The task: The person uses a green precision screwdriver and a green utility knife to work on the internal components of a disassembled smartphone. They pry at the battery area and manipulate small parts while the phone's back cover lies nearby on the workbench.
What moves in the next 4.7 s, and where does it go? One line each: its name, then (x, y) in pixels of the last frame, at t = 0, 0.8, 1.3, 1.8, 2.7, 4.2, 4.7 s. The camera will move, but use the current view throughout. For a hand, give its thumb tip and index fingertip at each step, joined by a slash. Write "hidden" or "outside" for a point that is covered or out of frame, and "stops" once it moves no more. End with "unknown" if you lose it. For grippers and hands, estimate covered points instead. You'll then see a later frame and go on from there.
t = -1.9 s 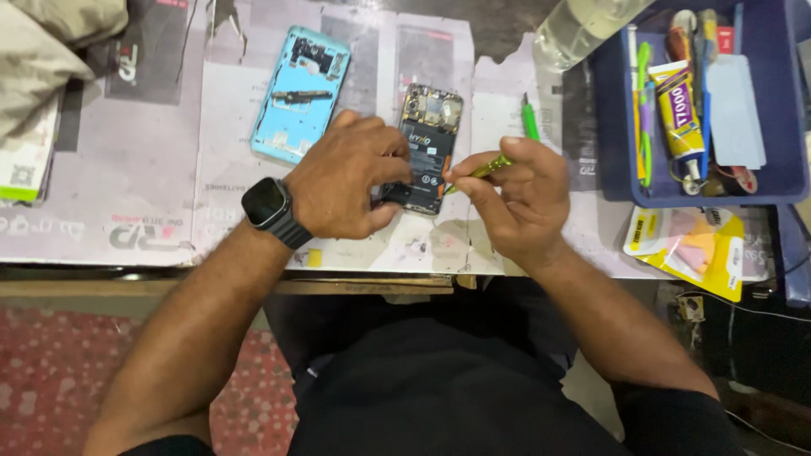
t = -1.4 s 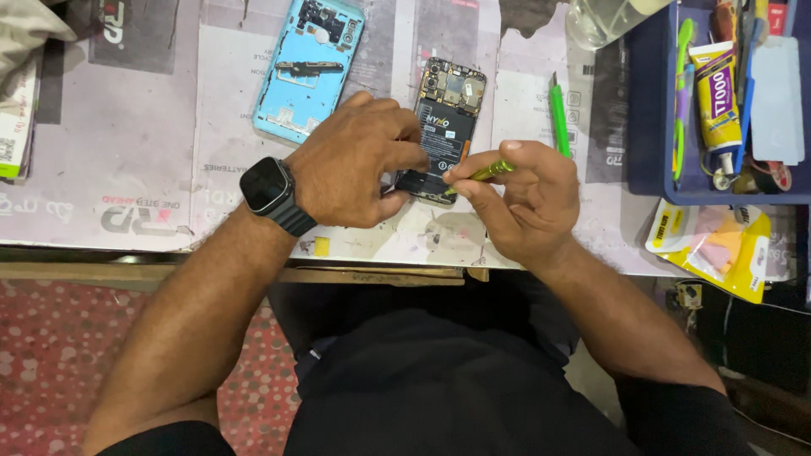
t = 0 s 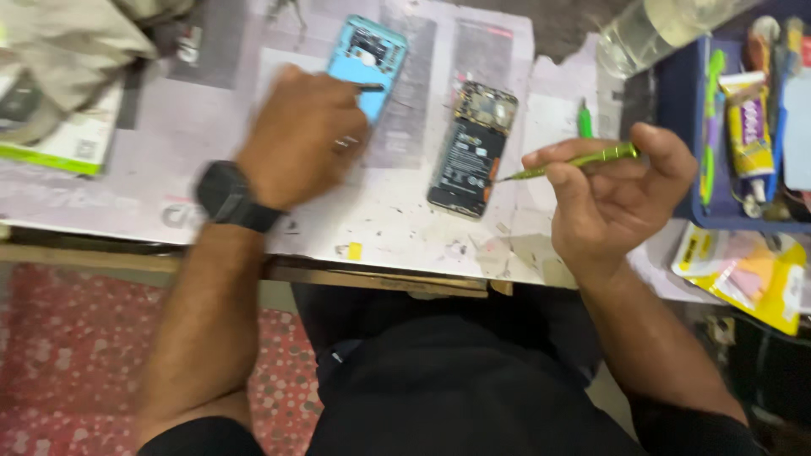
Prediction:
green precision screwdriver: (577, 161) (547, 198) (546, 194) (530, 212) hidden hidden hidden
opened smartphone with black battery: (473, 149) (484, 133) (488, 127) (491, 130) (508, 142) stops
left hand: (356, 143)/(352, 146) (447, 209)/(451, 182) (444, 206)/(445, 186) (448, 206)/(445, 187) (459, 206)/(461, 191) stops
right hand: (557, 160)/(636, 129) (526, 204)/(583, 173) (525, 206)/(580, 157) (511, 219)/(543, 188) (527, 237)/(531, 225) (536, 229)/(527, 222) (523, 237)/(525, 216)

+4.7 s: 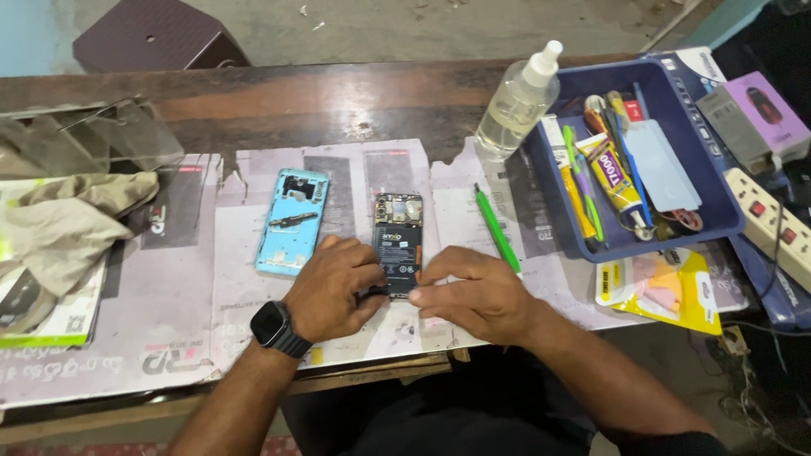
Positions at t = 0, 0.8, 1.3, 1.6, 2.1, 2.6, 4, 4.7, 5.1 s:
green precision screwdriver: hidden (423, 297) (415, 297) (411, 293) (412, 291) (413, 293) (415, 293) (417, 277) (416, 255)
right hand: (428, 311)/(416, 295) (426, 302)/(414, 287) (424, 298)/(411, 285) (424, 298)/(412, 285) (420, 299)/(411, 287) (420, 299)/(409, 284) (422, 293)/(411, 280) (425, 278)/(420, 251) (425, 252)/(430, 228)

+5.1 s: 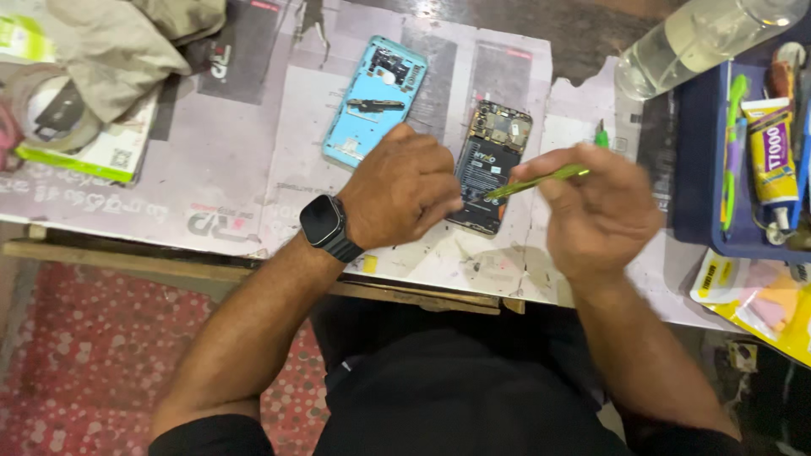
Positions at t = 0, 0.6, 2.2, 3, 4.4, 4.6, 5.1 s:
green precision screwdriver: (537, 180) (559, 198) (628, 161) hidden (660, 197) stops
green utility knife: (602, 136) (602, 136) (602, 136) (614, 135) (587, 188) (588, 178) (589, 184)
left hand: (457, 199)/(445, 195) (391, 152)/(397, 135) outside/(570, 451) (455, 229)/(470, 184) (449, 222)/(462, 190) stops
right hand: (546, 178)/(577, 151) (565, 195)/(597, 165) (622, 170)/(638, 146) (585, 173)/(603, 169) (523, 220)/(521, 204) stops

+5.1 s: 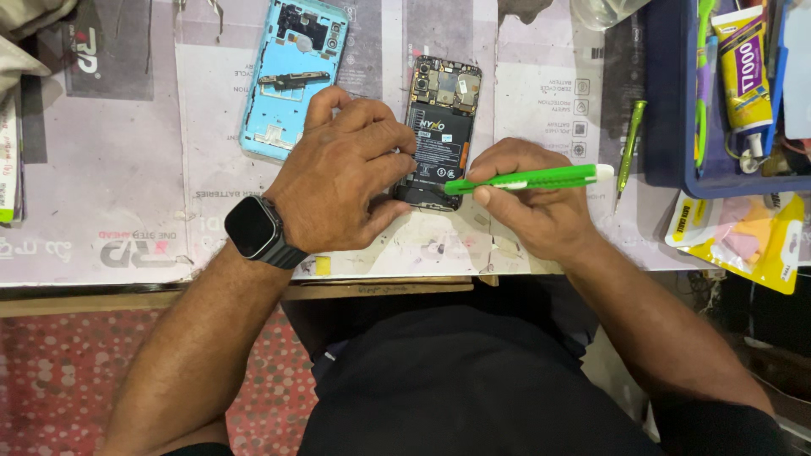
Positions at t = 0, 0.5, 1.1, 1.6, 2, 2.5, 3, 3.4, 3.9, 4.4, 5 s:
green utility knife: (526, 180) (517, 148) (518, 154) (515, 147) (517, 148) (556, 125) (565, 121) (570, 117) (571, 115) (564, 122) (549, 136)
small black speaker module: (430, 196) (430, 196) (430, 196) (430, 196) (435, 200) (419, 192) (324, 107) (280, 85) (266, 60) (277, 33) (263, 54)
left hand: (404, 211)/(408, 173) (405, 211)/(406, 181) (404, 210)/(404, 183) (407, 213)/(408, 191) (407, 209)/(408, 197) (399, 203)/(398, 184) (311, 127)/(293, 105) (247, 80)/(250, 79) (224, 58)/(235, 57) (230, 35)/(243, 33) (379, 154)/(365, 117)
right hand: (479, 194)/(477, 181) (481, 170)/(474, 160) (479, 176)/(470, 164) (480, 168)/(472, 160) (482, 168)/(473, 159) (530, 136)/(519, 127) (528, 132)/(526, 117) (532, 127)/(526, 108) (532, 128)/(528, 110) (517, 134)/(518, 114) (505, 148)/(500, 130)

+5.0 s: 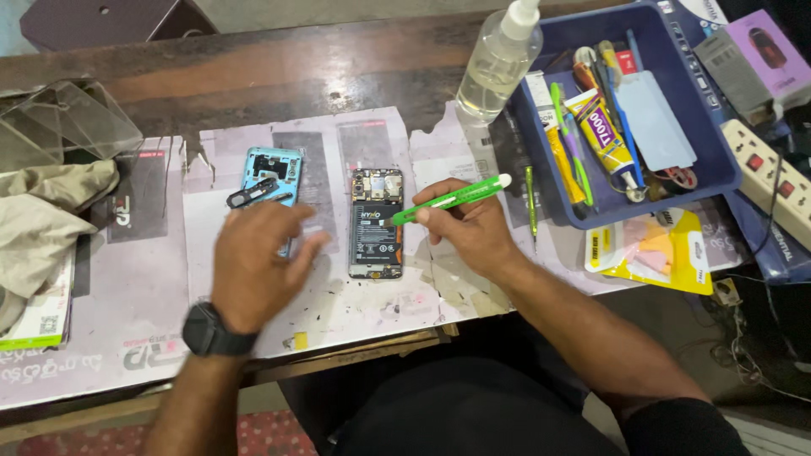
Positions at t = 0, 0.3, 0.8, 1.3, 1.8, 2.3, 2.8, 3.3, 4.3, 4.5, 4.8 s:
green utility knife: (450, 199) (445, 221) (442, 226) (435, 218) (453, 253) (432, 205) (398, 199) (412, 188) (448, 223) (446, 222) (442, 220)
opened smartphone with black battery: (376, 223) (376, 223) (376, 223) (376, 223) (376, 223) (376, 223) (376, 223) (357, 238) stops
left hand: (325, 236)/(310, 213) (377, 292)/(341, 245) (363, 313)/(322, 279) (346, 313)/(317, 294) (335, 296)/(318, 321) (340, 307)/(318, 325) (345, 305)/(323, 266) (346, 300)/(329, 269) (328, 278)/(323, 258) stops
right hand: (421, 214)/(417, 203) (413, 228)/(413, 213) (414, 205)/(414, 187) (401, 202)/(401, 192) (411, 222)/(416, 216) (395, 192)/(396, 161) (379, 197)/(371, 175) (362, 186)/(356, 159) (410, 221)/(412, 210) (407, 218)/(407, 208) (404, 213)/(404, 200)

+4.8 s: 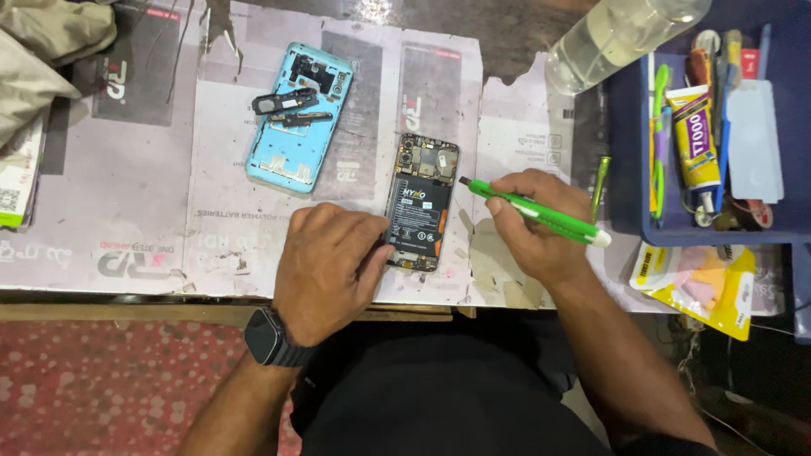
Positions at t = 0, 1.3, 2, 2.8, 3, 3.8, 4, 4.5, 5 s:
green utility knife: (535, 212) (527, 230) (512, 227) (549, 231) (535, 226) (486, 235) (486, 235) (490, 223) (560, 247)
left hand: (389, 249)/(386, 222) (454, 235)/(398, 161) (445, 238)/(392, 180) (422, 267)/(392, 199) (424, 274)/(385, 201) (443, 239)/(400, 201) (441, 240)/(398, 200) (429, 222)/(404, 197) (421, 207)/(391, 191)
right hand: (492, 192)/(497, 178) (491, 200)/(497, 185) (495, 207)/(484, 187) (502, 197)/(510, 187) (494, 195)/(499, 185) (570, 200)/(581, 171) (554, 232)/(569, 199) (483, 223)/(495, 160) (552, 222)/(537, 189)

